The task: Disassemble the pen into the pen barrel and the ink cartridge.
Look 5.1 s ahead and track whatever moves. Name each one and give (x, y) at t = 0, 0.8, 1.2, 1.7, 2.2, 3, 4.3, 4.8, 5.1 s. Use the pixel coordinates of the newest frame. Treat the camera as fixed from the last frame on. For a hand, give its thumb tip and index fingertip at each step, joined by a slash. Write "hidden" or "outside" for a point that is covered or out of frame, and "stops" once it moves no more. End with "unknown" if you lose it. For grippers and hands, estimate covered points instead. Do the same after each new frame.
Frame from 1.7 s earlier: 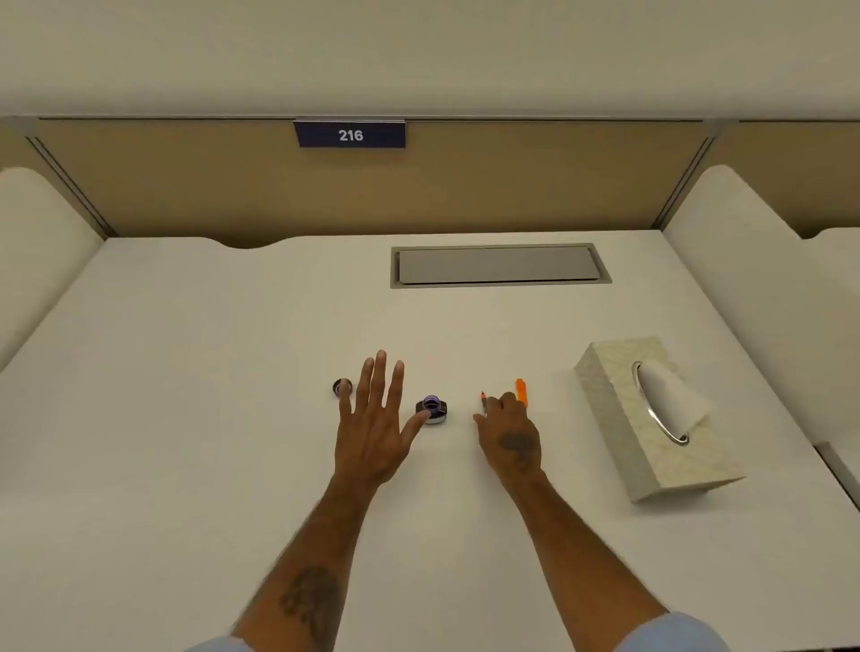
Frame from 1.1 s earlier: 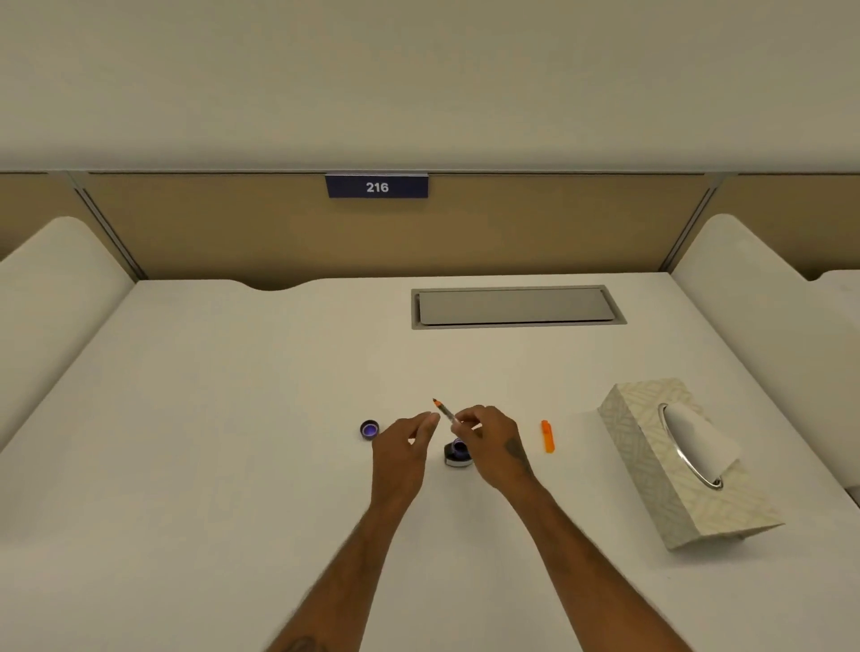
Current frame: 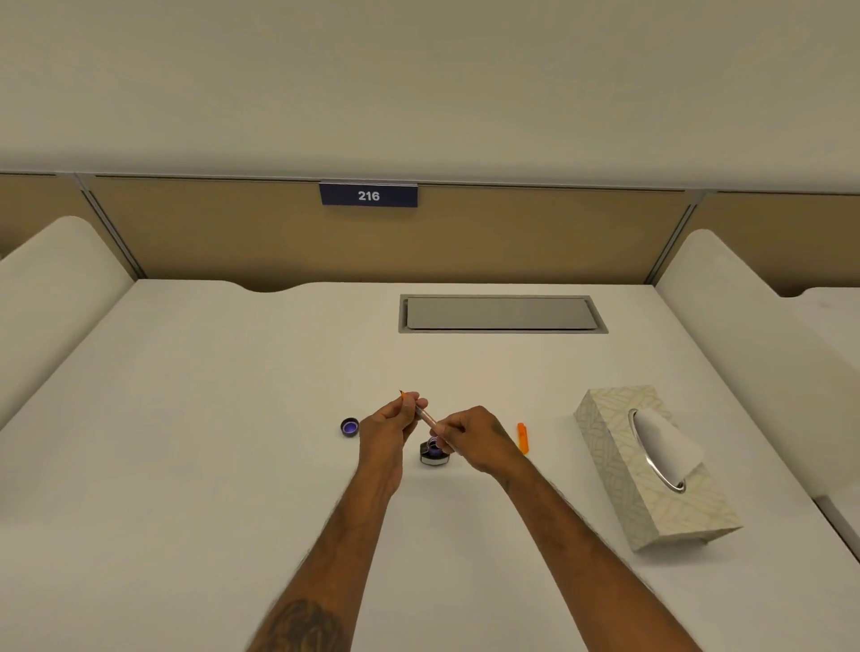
metallic pen barrel: (434, 425) (436, 412) (440, 410) (447, 421) (449, 418) (442, 407) (466, 424) (486, 444) (481, 445)
left hand: (411, 403)/(418, 398) (401, 396)/(409, 391) (406, 395)/(416, 390) (415, 393)/(423, 391) (414, 390)/(423, 388) (412, 388)/(421, 386) (396, 374)/(401, 373) (397, 390)/(398, 387) (400, 396)/(400, 391)
right hand: (440, 425)/(434, 437) (444, 421)/(444, 418) (442, 416)/(448, 411) (451, 415)/(443, 417) (452, 409)/(443, 423) (445, 415)/(443, 409) (465, 432)/(460, 427) (483, 455)/(485, 462) (476, 450)/(489, 451)

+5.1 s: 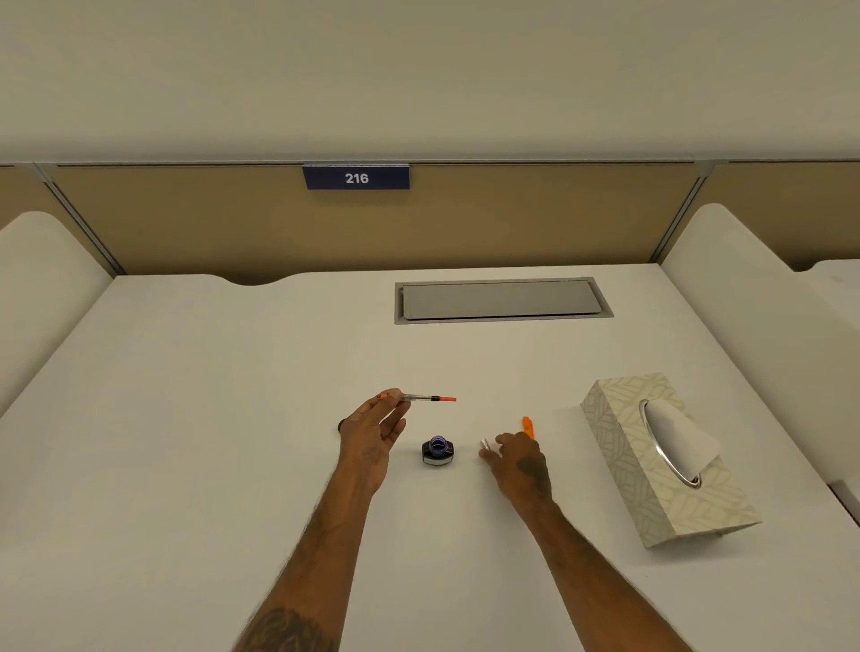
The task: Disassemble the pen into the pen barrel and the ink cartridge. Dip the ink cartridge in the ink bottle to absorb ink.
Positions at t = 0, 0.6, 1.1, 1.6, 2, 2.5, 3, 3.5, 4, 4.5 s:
ink cartridge with orange nib and red end: (418, 397) (438, 383) (447, 409) (442, 424) stops
left hand: (399, 399)/(398, 393) (409, 376)/(422, 387) (443, 405)/(444, 396) (445, 430)/(446, 426) stops
right hand: (481, 449)/(494, 449) (468, 359)/(462, 362) (453, 375)/(450, 370) (442, 397)/(437, 394) (441, 398)/(436, 394) (432, 399)/(439, 402) (434, 403)/(437, 404) (438, 401)/(432, 400) (429, 403)/(441, 405) (438, 401)/(435, 401)

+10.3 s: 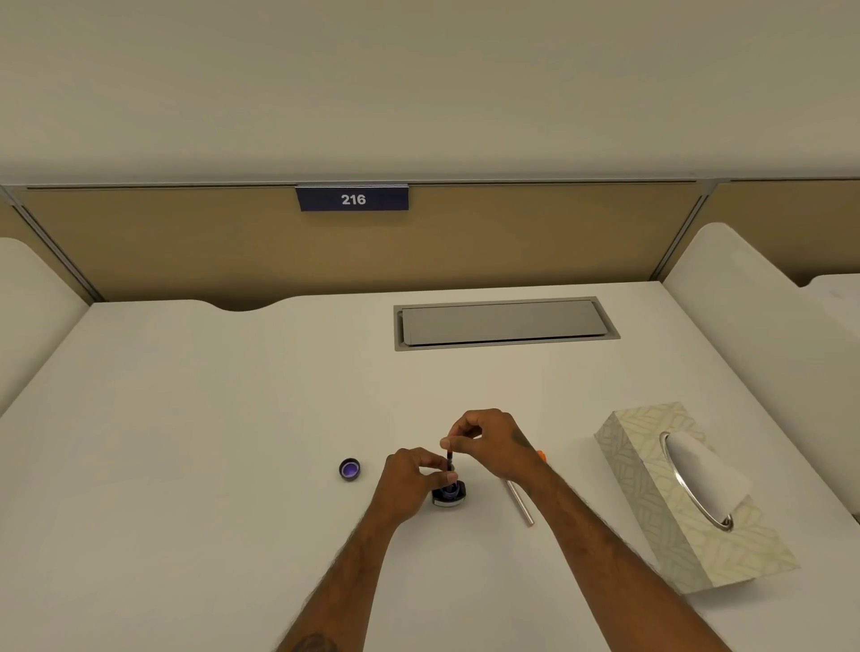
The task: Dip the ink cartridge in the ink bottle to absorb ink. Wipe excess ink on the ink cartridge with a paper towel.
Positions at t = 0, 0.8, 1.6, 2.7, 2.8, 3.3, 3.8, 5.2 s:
ink cartridge with orange nib and red end: (450, 464) (451, 464) (451, 465) (450, 461) (450, 461) (451, 456) (451, 456) (458, 409)
left hand: (454, 472)/(451, 468) (456, 471)/(450, 466) (456, 472)/(450, 466) (456, 469)/(451, 465) (454, 468)/(451, 465) (456, 463)/(455, 461) (456, 463)/(454, 460) (441, 414)/(436, 386)
right hand: (442, 441)/(451, 442) (445, 441)/(452, 442) (449, 442)/(450, 441) (448, 432)/(447, 433) (447, 431)/(446, 431) (450, 428)/(445, 427) (450, 423)/(446, 421) (460, 420)/(455, 411)

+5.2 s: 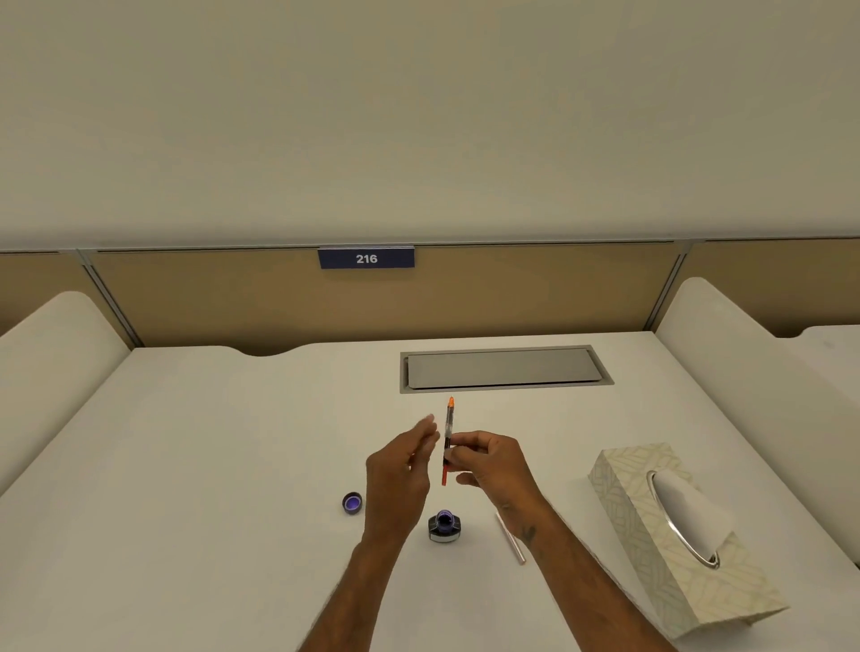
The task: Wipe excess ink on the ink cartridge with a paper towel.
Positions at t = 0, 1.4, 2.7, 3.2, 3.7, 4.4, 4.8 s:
ink cartridge with orange nib and red end: (447, 438) (538, 454) (450, 428) (412, 431) (422, 437) (432, 426) (429, 423)
white paper tissue: (695, 512) (692, 506) (482, 425) (454, 403) (404, 382) (420, 366) (434, 377)
left hand: (432, 442)/(428, 416) (536, 449)/(545, 439) (451, 416)/(461, 412) (411, 419)/(424, 417) (420, 416)/(434, 410) (435, 419)/(445, 417) (432, 413)/(445, 411)
right hand: (449, 448)/(445, 441) (676, 501)/(686, 485) (475, 419)/(481, 403) (453, 396)/(454, 393) (431, 360)/(413, 365) (429, 359)/(425, 359) (439, 369)/(437, 367)

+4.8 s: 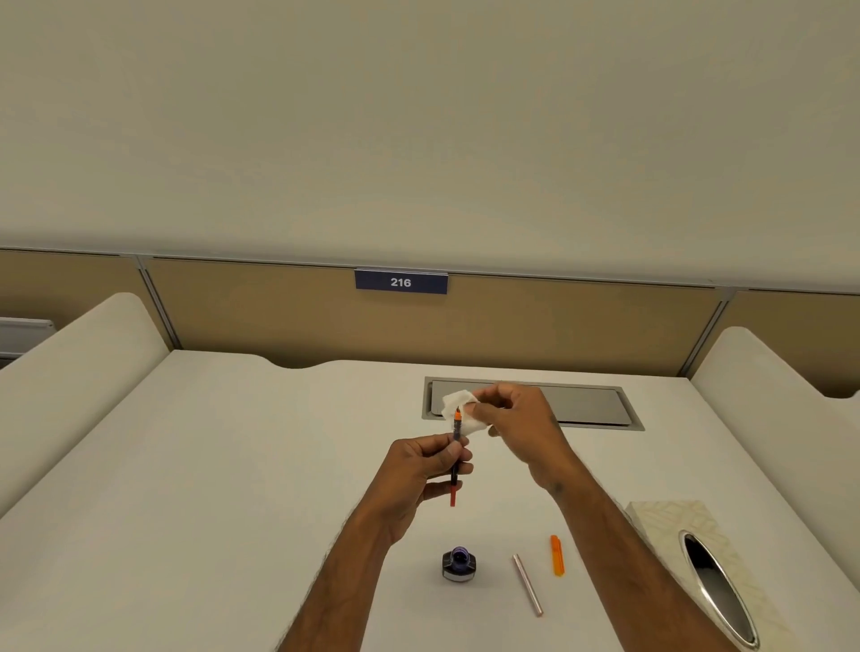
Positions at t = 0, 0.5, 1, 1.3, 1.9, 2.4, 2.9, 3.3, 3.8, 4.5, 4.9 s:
ink cartridge with orange nib and red end: (456, 456) (452, 461) (456, 455) (454, 451) (446, 449) (449, 453) (446, 440) (454, 455) (453, 449) (451, 445) (449, 442)
metallic pen barrel: (528, 585) (528, 585) (528, 585) (528, 585) (528, 585) (528, 585) (528, 585) (528, 585) (528, 585) (528, 585) (500, 539)
white paper tissue: (465, 410) (443, 412) (454, 400) (476, 400) (463, 403) (461, 400) (466, 408) (457, 421) (454, 428) (447, 421) (444, 419)
left hand: (459, 446)/(472, 445) (456, 441)/(470, 444) (460, 443)/(473, 444) (457, 440)/(470, 441) (449, 438)/(461, 439) (454, 436)/(465, 436) (451, 430)/(462, 418) (461, 443)/(472, 432) (455, 441)/(468, 433) (450, 435)/(465, 429) (445, 433)/(460, 427)
right hand: (470, 402)/(467, 400) (454, 407)/(438, 419) (462, 387)/(448, 409) (478, 381)/(472, 390) (475, 392)/(458, 393) (472, 393)/(470, 389) (485, 421)/(472, 406) (466, 414)/(455, 406) (469, 407)/(457, 409) (511, 569)/(529, 571) (499, 549)/(504, 554)

